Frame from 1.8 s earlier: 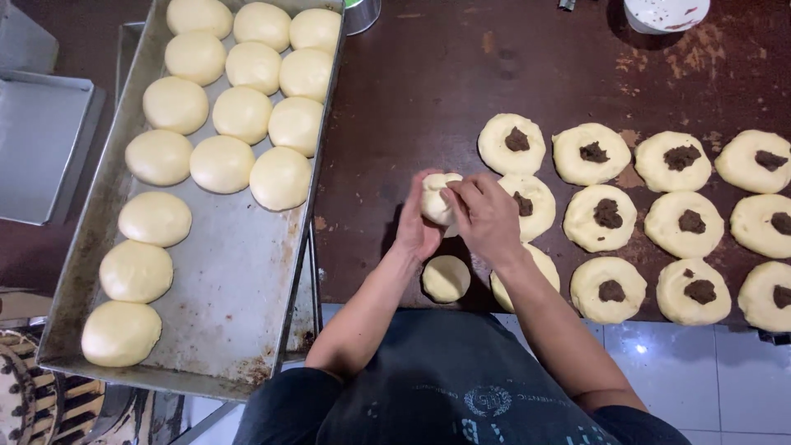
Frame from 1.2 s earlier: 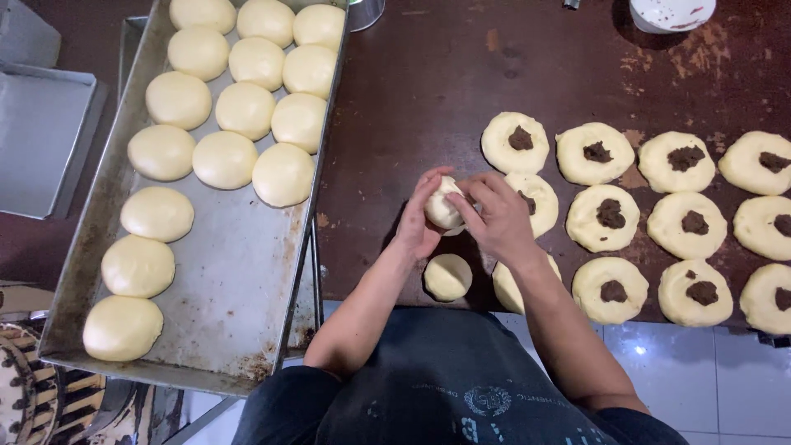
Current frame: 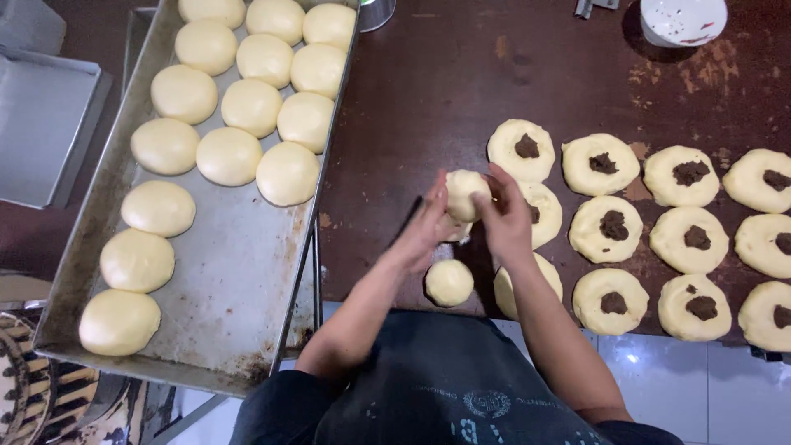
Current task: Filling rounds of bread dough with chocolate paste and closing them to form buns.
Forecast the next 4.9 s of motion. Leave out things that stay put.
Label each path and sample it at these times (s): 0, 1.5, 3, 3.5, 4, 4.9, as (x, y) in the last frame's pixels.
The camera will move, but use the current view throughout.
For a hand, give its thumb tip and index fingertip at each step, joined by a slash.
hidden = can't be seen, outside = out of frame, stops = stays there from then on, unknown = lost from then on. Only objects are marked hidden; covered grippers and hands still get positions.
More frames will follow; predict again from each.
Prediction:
closed dough bun: (466, 195) (450, 150) stops
closed dough bun: (456, 229) (443, 208) stops
chocolate-filled dough round: (528, 286) (528, 286) (530, 267) (534, 267) (544, 266) (549, 297)
left hand: (431, 187)/(434, 165) (449, 240)/(427, 189) (504, 301)/(515, 234) (512, 301)/(519, 228) (531, 285)/(542, 255) (521, 273)/(538, 265)
right hand: (473, 199)/(491, 167) (448, 210)/(459, 190) (527, 306)/(557, 239) (533, 311)/(570, 246) (545, 283)/(556, 257) (567, 320)/(560, 270)

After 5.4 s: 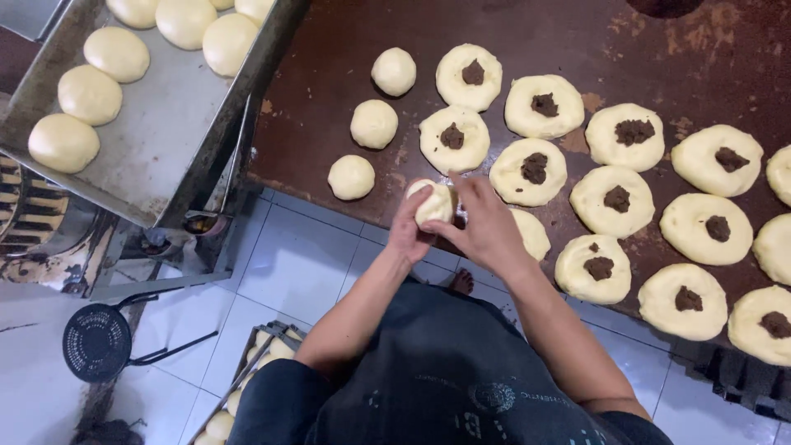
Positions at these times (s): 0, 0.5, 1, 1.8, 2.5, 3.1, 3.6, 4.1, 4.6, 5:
chocolate-filled dough round: (433, 204) (423, 199) (418, 197) (419, 210) (410, 196) (429, 214) (410, 198) (412, 188) (428, 193) (425, 200)
left hand: (422, 186)/(438, 183) (415, 180)/(430, 178) (408, 180)/(424, 176) (411, 172)/(442, 187) (384, 180)/(421, 166) (424, 214)/(422, 194) (381, 186)/(365, 158) (377, 171)/(374, 150) (435, 229)/(409, 161) (437, 196)/(423, 134)
right hand: (432, 219)/(450, 177) (419, 228)/(434, 169) (422, 204)/(439, 168) (423, 216)/(426, 200) (415, 221)/(423, 185) (444, 200)/(453, 181) (399, 222)/(404, 182) (415, 199)/(410, 170) (451, 184)/(463, 164) (470, 172)/(500, 132)

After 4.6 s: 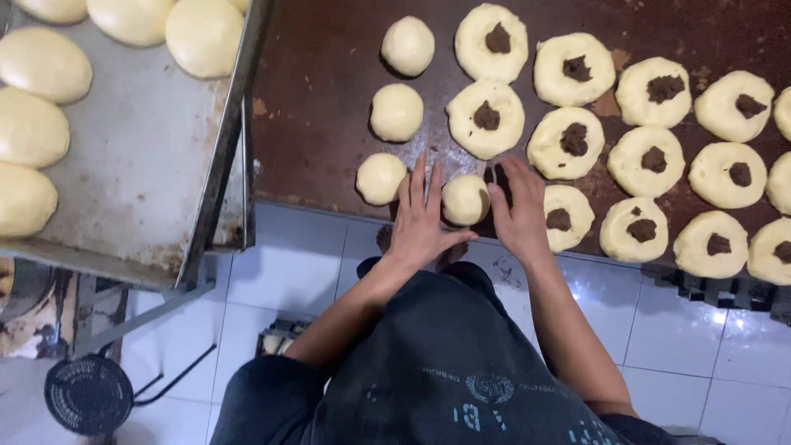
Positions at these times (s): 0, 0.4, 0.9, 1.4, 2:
chocolate-filled dough round: (486, 117) (486, 117) (483, 127) (481, 128) (477, 138)
left hand: (476, 237)/(441, 167) (479, 203)/(460, 138) (470, 164)/(474, 96) (461, 160)/(473, 91) (459, 140)/(464, 124)
right hand: (492, 188)/(501, 163) (512, 173)/(542, 126) (483, 168)/(514, 104) (479, 163)/(511, 106) (468, 168)/(504, 107)

